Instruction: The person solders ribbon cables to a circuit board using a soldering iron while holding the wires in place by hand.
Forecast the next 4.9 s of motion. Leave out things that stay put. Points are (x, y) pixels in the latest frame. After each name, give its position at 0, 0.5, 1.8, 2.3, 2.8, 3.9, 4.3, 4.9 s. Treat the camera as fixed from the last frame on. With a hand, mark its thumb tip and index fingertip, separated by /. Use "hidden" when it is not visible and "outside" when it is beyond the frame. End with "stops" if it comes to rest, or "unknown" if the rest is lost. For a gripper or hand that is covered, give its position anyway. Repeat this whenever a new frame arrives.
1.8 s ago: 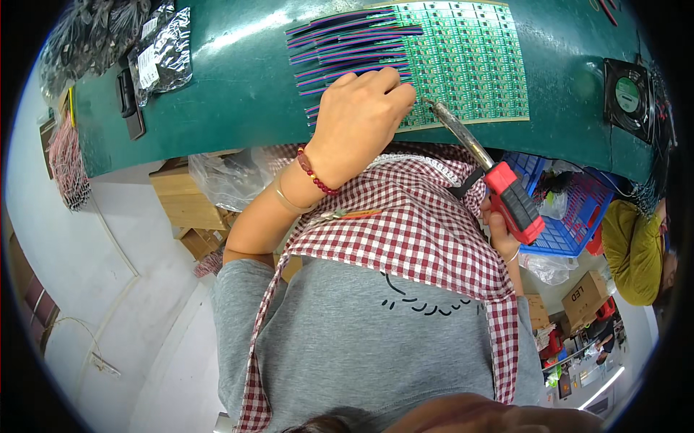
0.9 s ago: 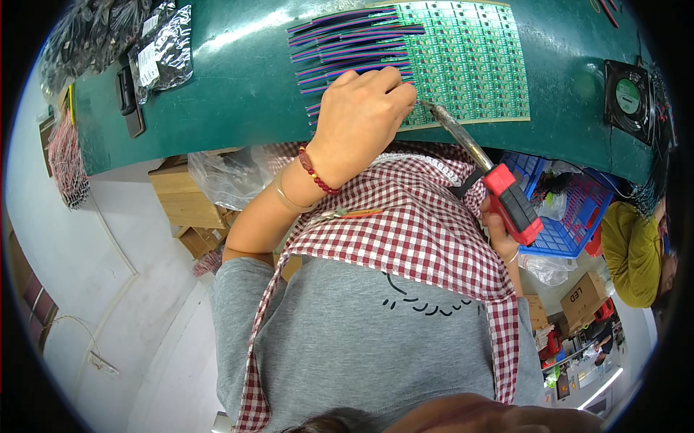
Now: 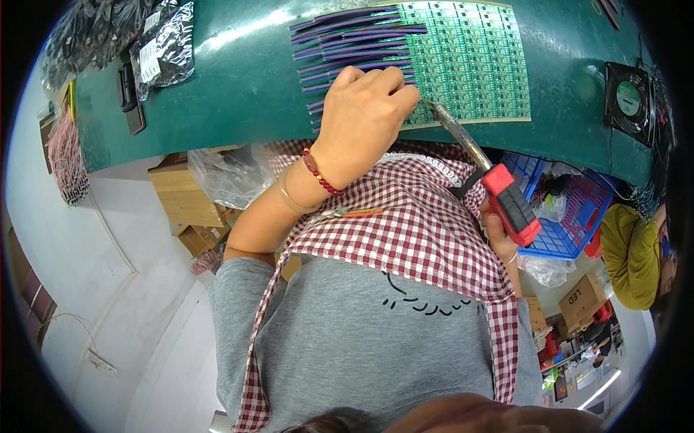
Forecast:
red soldering gun: (500, 186) (499, 186) (590, 200) (656, 207) (652, 178) (656, 211) (650, 197) (647, 175)
small bunch of ribbon cables: hidden hidden hidden hidden hidden hidden outside (417, 53)
right hand: (481, 215)/(483, 206) (483, 214)/(483, 205) (573, 233)/(566, 185) (650, 202)/(645, 191) (648, 171)/(640, 165) (647, 219)/(645, 189) (639, 207)/(635, 174) (637, 189)/(628, 154)

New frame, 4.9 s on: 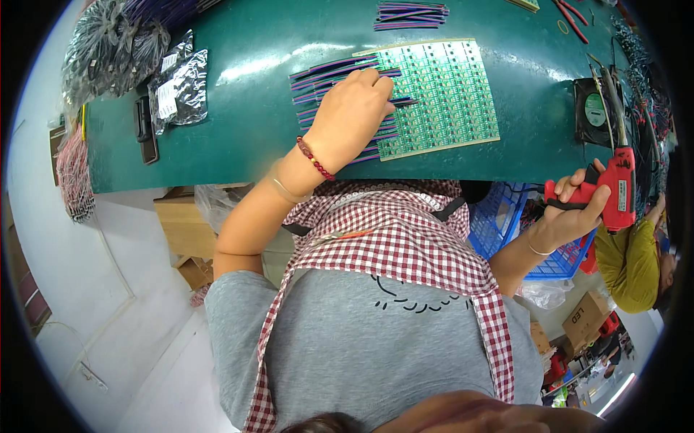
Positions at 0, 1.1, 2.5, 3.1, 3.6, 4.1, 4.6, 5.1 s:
red soldering gun: (618, 175) (490, 200) (480, 204) (479, 207) (481, 211) (482, 212) (486, 213) (478, 210)
small bunch of ribbon cables: (395, 102) (378, 106) stops
left hand: (387, 105)/(383, 96) (386, 148)/(388, 144) (386, 149)/(387, 145) (386, 149)/(387, 146) (387, 149)/(387, 146) (388, 148)/(386, 146) (390, 146)/(387, 143) (391, 144)/(388, 143)
right hand: (608, 191)/(597, 161) (482, 229)/(478, 202) (469, 234)/(464, 224) (466, 233)/(464, 226) (468, 235)/(466, 228) (467, 235)/(466, 231) (467, 234)/(467, 229) (465, 234)/(466, 226)

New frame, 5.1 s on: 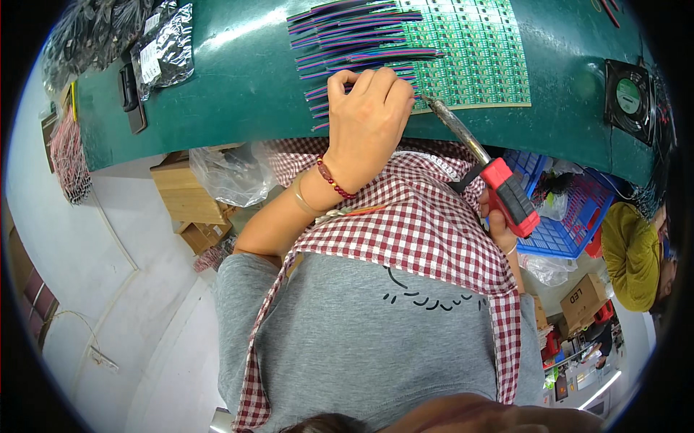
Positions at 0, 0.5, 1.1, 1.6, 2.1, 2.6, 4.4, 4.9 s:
red soldering gun: (499, 181) (504, 184) (539, 179) (550, 178) (516, 180) (502, 185) (505, 194) (508, 194)
small bunch of ribbon cables: (395, 53) (395, 53) (395, 53) (426, 55) (398, 58) stops
left hand: (408, 99)/(405, 97) (409, 100)/(406, 97) (410, 73)/(411, 69) (414, 63)/(415, 61) (408, 107)/(409, 102) (403, 109)/(404, 107) stops
right hand: (484, 206)/(484, 196) (490, 208)/(485, 199) (522, 214)/(516, 172) (537, 213)/(528, 170) (508, 216)/(502, 180) (485, 210)/(482, 200) (489, 219)/(483, 209) (491, 222)/(486, 205)

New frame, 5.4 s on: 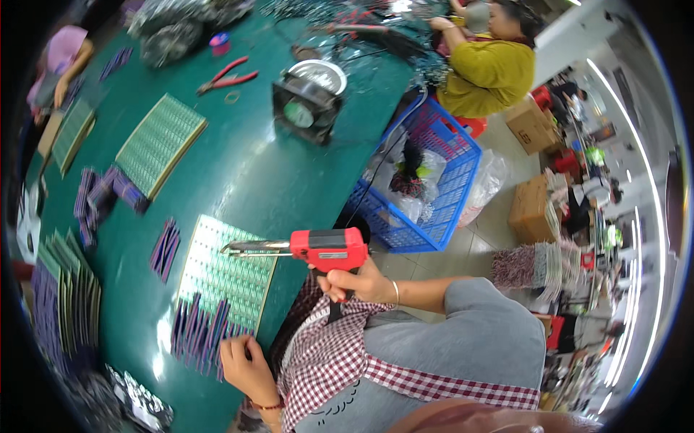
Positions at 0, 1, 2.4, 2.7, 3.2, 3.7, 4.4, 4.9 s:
red soldering gun: (317, 248) (269, 214) (261, 216) (274, 211) (263, 214) (284, 223) (272, 249) (267, 252)
left hand: (248, 342)/(247, 343) (241, 340)/(237, 338) (202, 306)/(199, 307) (199, 300)/(196, 303) (193, 292)/(189, 292) (196, 302)/(191, 303) (197, 298)/(193, 295) (197, 298)/(193, 294)
right hand: (328, 277)/(315, 267) (270, 235)/(261, 248) (269, 248)/(256, 240) (284, 241)/(269, 232) (273, 235)/(269, 228) (295, 249)/(287, 241) (288, 281)/(286, 266) (284, 285)/(285, 279)

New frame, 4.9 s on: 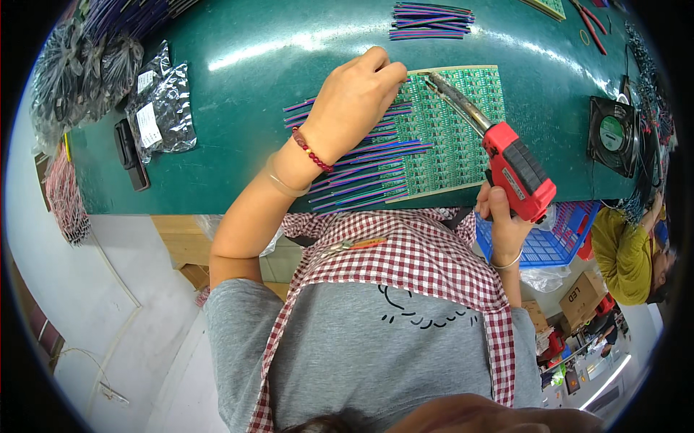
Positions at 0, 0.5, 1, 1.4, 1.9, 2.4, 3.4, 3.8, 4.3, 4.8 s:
red soldering gun: (509, 155) (501, 155) (500, 155) (505, 157) (504, 158) (500, 159) (533, 163) (509, 163) (502, 162) (512, 166)
right hand: (486, 189)/(486, 183) (478, 188)/(485, 179) (488, 184)/(489, 183) (487, 188)/(489, 185) (479, 189)/(484, 180) (486, 187)/(485, 190) (521, 195)/(512, 165) (494, 194)/(490, 174) (487, 191)/(483, 193) (493, 195)/(483, 193)

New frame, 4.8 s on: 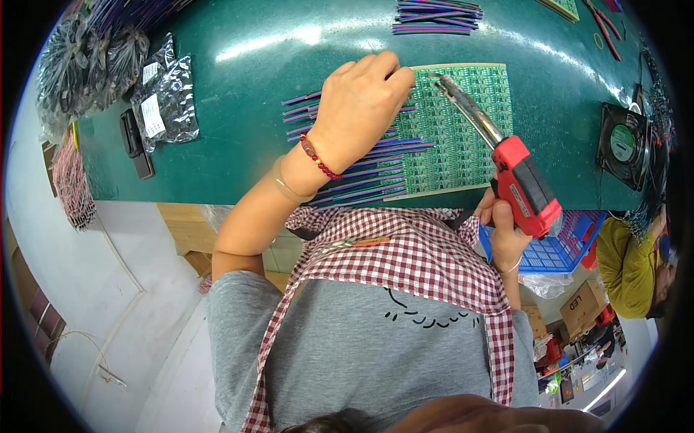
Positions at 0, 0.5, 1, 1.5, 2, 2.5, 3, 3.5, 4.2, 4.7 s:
red soldering gun: (517, 169) (506, 168) (505, 169) (505, 170) (505, 170) (536, 180) (563, 184) (530, 174) (517, 174) (506, 173)
left hand: (404, 89)/(403, 85) (405, 90)/(402, 85) (405, 89)/(403, 86) (406, 89)/(402, 86) (407, 89)/(403, 87) (404, 89)/(402, 87) (392, 105)/(393, 98) (398, 104)/(403, 96) (400, 97)/(401, 92) (403, 99)/(403, 95)
right hand: (495, 198)/(487, 195) (491, 198)/(485, 194) (486, 202)/(488, 180) (486, 204)/(486, 188) (488, 204)/(490, 181) (517, 211)/(512, 177) (547, 215)/(535, 176) (515, 207)/(507, 175) (502, 207)/(498, 177) (485, 205)/(485, 183)

